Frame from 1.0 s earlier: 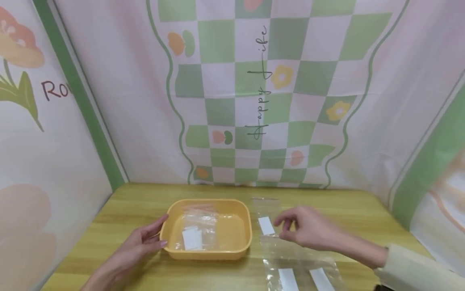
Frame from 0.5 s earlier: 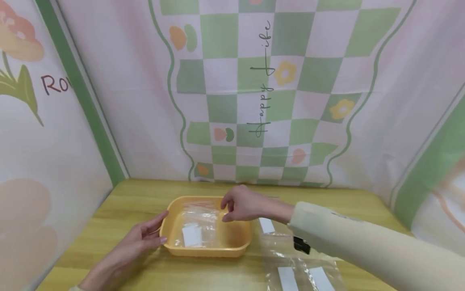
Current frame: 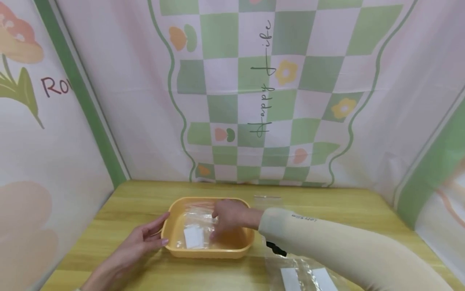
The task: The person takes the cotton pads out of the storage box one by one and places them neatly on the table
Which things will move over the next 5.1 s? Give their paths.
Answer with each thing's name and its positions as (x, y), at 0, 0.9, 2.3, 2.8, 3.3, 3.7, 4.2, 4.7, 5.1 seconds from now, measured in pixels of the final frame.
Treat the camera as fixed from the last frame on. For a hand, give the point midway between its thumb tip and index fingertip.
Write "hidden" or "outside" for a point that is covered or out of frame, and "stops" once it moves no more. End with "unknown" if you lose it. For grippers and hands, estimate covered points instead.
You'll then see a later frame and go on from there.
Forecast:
clear zip bag with cotton pad: (199, 229) (199, 227) (195, 228) (204, 217) (231, 207) (254, 199) (287, 200) (296, 207) (302, 213)
right hand: (225, 234) (222, 221) (205, 220) (215, 211) (239, 198) (266, 190) (300, 188) (310, 197) (316, 203)

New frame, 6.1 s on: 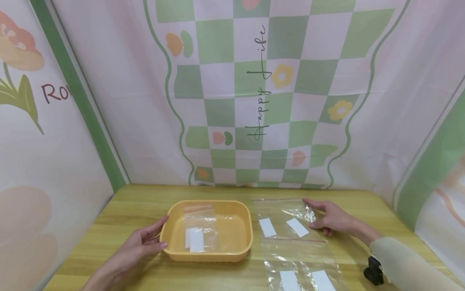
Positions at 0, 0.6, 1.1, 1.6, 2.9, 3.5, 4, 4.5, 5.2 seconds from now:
clear zip bag with cotton pad: (201, 232) (201, 232) (201, 232) (201, 232) (201, 233) (198, 232) (200, 228) (207, 218) (228, 208)
right hand: (316, 212) (315, 213) (290, 208) (243, 208) (221, 226) (212, 226) (210, 222) (215, 212) (237, 200)

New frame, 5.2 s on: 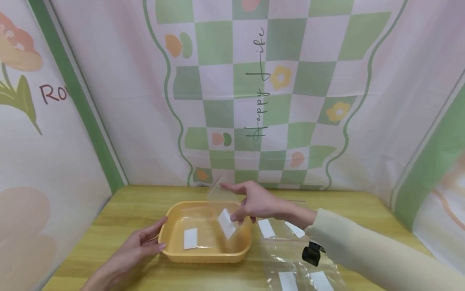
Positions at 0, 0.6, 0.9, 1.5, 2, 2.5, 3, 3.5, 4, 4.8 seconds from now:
clear zip bag with cotton pad: (227, 209) (264, 195) (291, 194) (312, 205) (321, 212) (326, 217) (327, 219) (326, 220) (325, 220) (321, 219)
right hand: (236, 201) (276, 187) (303, 185) (326, 194) (336, 201) (340, 207) (340, 213) (340, 215) (341, 217) (288, 205)

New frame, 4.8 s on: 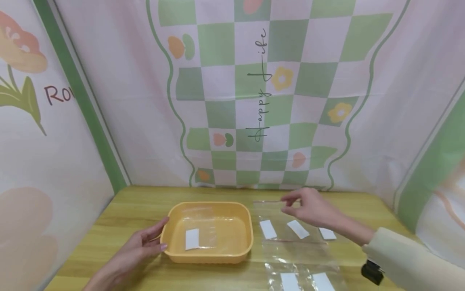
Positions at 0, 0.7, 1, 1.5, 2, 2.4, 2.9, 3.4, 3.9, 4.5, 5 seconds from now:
clear zip bag with cotton pad: (199, 229) (199, 229) (199, 229) (199, 229) (198, 230) (198, 230) (199, 231) (191, 232) (199, 222) (210, 209) (234, 203)
right hand: (290, 205) (225, 215) (217, 222) (220, 236) (218, 229) (221, 227) (225, 224) (206, 227) (208, 216) (221, 201) (248, 195)

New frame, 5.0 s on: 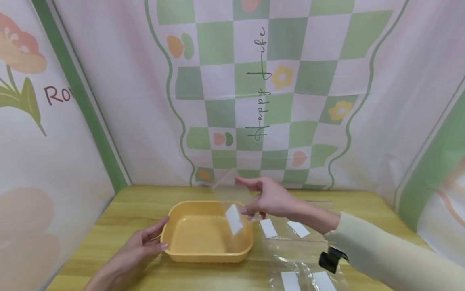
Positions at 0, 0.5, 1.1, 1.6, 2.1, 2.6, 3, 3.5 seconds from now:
clear zip bag with cotton pad: (234, 203) (280, 213) (334, 253) (353, 268) stops
right hand: (248, 195) (297, 202) (354, 240) (375, 257) (380, 263) (377, 267) stops

